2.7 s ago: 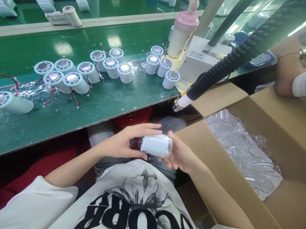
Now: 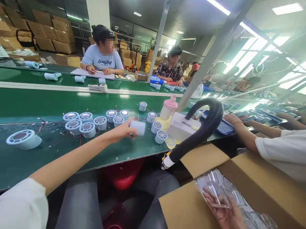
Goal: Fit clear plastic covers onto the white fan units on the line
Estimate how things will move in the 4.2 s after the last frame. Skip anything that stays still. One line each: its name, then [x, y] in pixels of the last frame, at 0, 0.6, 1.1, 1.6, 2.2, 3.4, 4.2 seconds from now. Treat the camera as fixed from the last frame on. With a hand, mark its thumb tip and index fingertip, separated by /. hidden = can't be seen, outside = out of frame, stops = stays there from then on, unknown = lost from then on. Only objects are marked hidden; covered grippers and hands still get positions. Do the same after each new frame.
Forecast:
white fan unit: [138, 128] [135, 194] [139, 192] [142, 193] [141, 200] stops
clear plastic cover: [218, 196] [152, 187] [144, 196] [145, 195] [145, 202] [146, 205] [147, 204]
left hand: [140, 132]/[141, 126] [142, 196]/[144, 189] [140, 216]/[148, 183] [141, 207]/[147, 178] [135, 224]/[150, 183] [133, 225]/[149, 188] [133, 224]/[149, 188]
right hand: [221, 191]/[212, 196] [149, 196]/[147, 194] [149, 191]/[150, 202] [148, 212]/[147, 191] [149, 219]/[151, 192] [155, 194]/[152, 199] [155, 183]/[139, 214]

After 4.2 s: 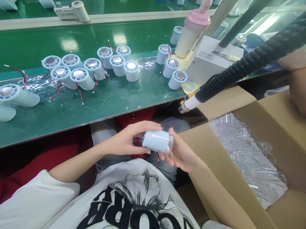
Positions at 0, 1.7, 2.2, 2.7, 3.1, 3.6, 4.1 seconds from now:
white fan unit: [156, 141] [152, 13] [160, 22] stops
white fan unit: [164, 54] [164, 54] [157, 44] [138, 84] [143, 144] [149, 133] [156, 135]
clear plastic cover: [163, 142] [152, 18] [159, 26] stops
clear plastic cover: hidden hidden [216, 131] [228, 125] [162, 125] [157, 136] [161, 137]
left hand: [149, 155]/[162, 129] [155, 31]/[152, 24] [168, 42]/[165, 41] [146, 80]/[148, 93] [154, 134]/[151, 139] [154, 147]/[156, 125] [154, 149]/[161, 125]
right hand: [167, 125]/[153, 148] [238, 159]/[227, 146] [214, 129]/[209, 131] [227, 130]/[216, 125] [162, 134]/[154, 128] [158, 135]/[158, 140] [167, 132]/[167, 135]

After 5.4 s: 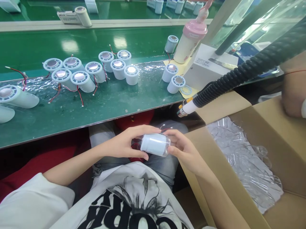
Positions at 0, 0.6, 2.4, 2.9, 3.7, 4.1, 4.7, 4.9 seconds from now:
white fan unit: [154, 144] [154, 144] hidden [146, 34] [156, 34] stops
white fan unit: [176, 84] [176, 84] [176, 84] [176, 84] [164, 87] [142, 147] [150, 139] [154, 138]
clear plastic cover: [161, 146] [161, 145] hidden [147, 38] [155, 36] stops
clear plastic cover: hidden hidden hidden hidden [225, 139] [164, 130] [156, 141] [159, 140]
right hand: [166, 146]/[163, 136] [167, 134]/[160, 139] [193, 129]/[190, 122] [210, 131]/[211, 129] [239, 139]/[221, 131] [161, 138]/[154, 130] [162, 139]/[164, 146] [167, 136]/[165, 140]

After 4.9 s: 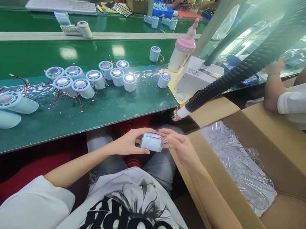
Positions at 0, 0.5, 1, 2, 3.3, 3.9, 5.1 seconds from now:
white fan unit: [152, 142] [151, 145] [166, 127] [153, 148] [153, 151] [152, 147] [146, 41]
clear plastic cover: [156, 143] [157, 147] [167, 130] [159, 149] [160, 153] [158, 149] [150, 43]
left hand: [151, 154]/[157, 133] [148, 162]/[159, 132] [168, 128]/[167, 117] [146, 163]/[160, 135] [145, 166]/[161, 139] [147, 161]/[157, 137] [147, 44]/[134, 40]
right hand: [164, 140]/[162, 143] [157, 160]/[160, 142] [167, 138]/[173, 130] [158, 164]/[161, 144] [165, 137]/[158, 151] [165, 139]/[156, 151] [222, 130]/[222, 131]

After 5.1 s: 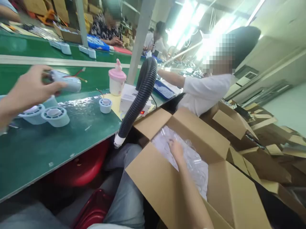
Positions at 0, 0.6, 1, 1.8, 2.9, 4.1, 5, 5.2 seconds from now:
white fan unit: [66, 83] [73, 109] stops
white fan unit: [105, 105] [105, 106] [81, 130] [77, 198] [85, 198] [77, 216] [80, 219] [80, 221]
clear plastic cover: [72, 84] [72, 112] stops
clear plastic cover: hidden [174, 144] [134, 181] [87, 201] [85, 200] [79, 218] [83, 220] [84, 222]
left hand: [70, 85]/[56, 79] [110, 104]/[106, 103] [84, 122]/[91, 129] [89, 212]/[93, 177] [90, 213]/[96, 175] outside/[93, 184] outside/[93, 190] outside/[93, 192]
right hand: [166, 139]/[167, 140] [177, 140]/[172, 147] [131, 188]/[124, 172] [103, 183]/[101, 197] [88, 218]/[93, 196] [99, 218]/[95, 192] [101, 196]/[102, 192] [101, 193]/[102, 197]

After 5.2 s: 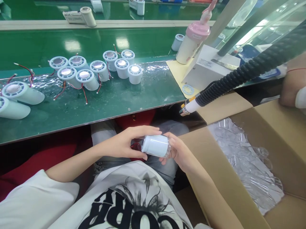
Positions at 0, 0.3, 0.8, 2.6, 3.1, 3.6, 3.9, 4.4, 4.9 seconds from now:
white fan unit: [155, 146] [156, 146] [155, 144] [141, 25] [141, 33] stops
white fan unit: [135, 74] [135, 74] [135, 74] [135, 74] [132, 73] [142, 101] [139, 145] [148, 135] [150, 137]
clear plastic cover: [162, 147] [162, 147] [162, 145] [140, 31] [140, 37] stops
clear plastic cover: hidden hidden hidden hidden hidden [200, 145] [160, 126] [155, 138] [155, 138]
left hand: [147, 160]/[162, 133] [148, 161]/[163, 134] [148, 159]/[160, 133] [149, 28]/[147, 25] [142, 76]/[128, 69] [138, 94]/[143, 100] [152, 136]/[150, 142] [150, 149]/[155, 127] [149, 147]/[154, 125]
right hand: [166, 137]/[161, 142] [166, 134]/[159, 146] [164, 133]/[157, 156] [221, 128]/[217, 131] unknown

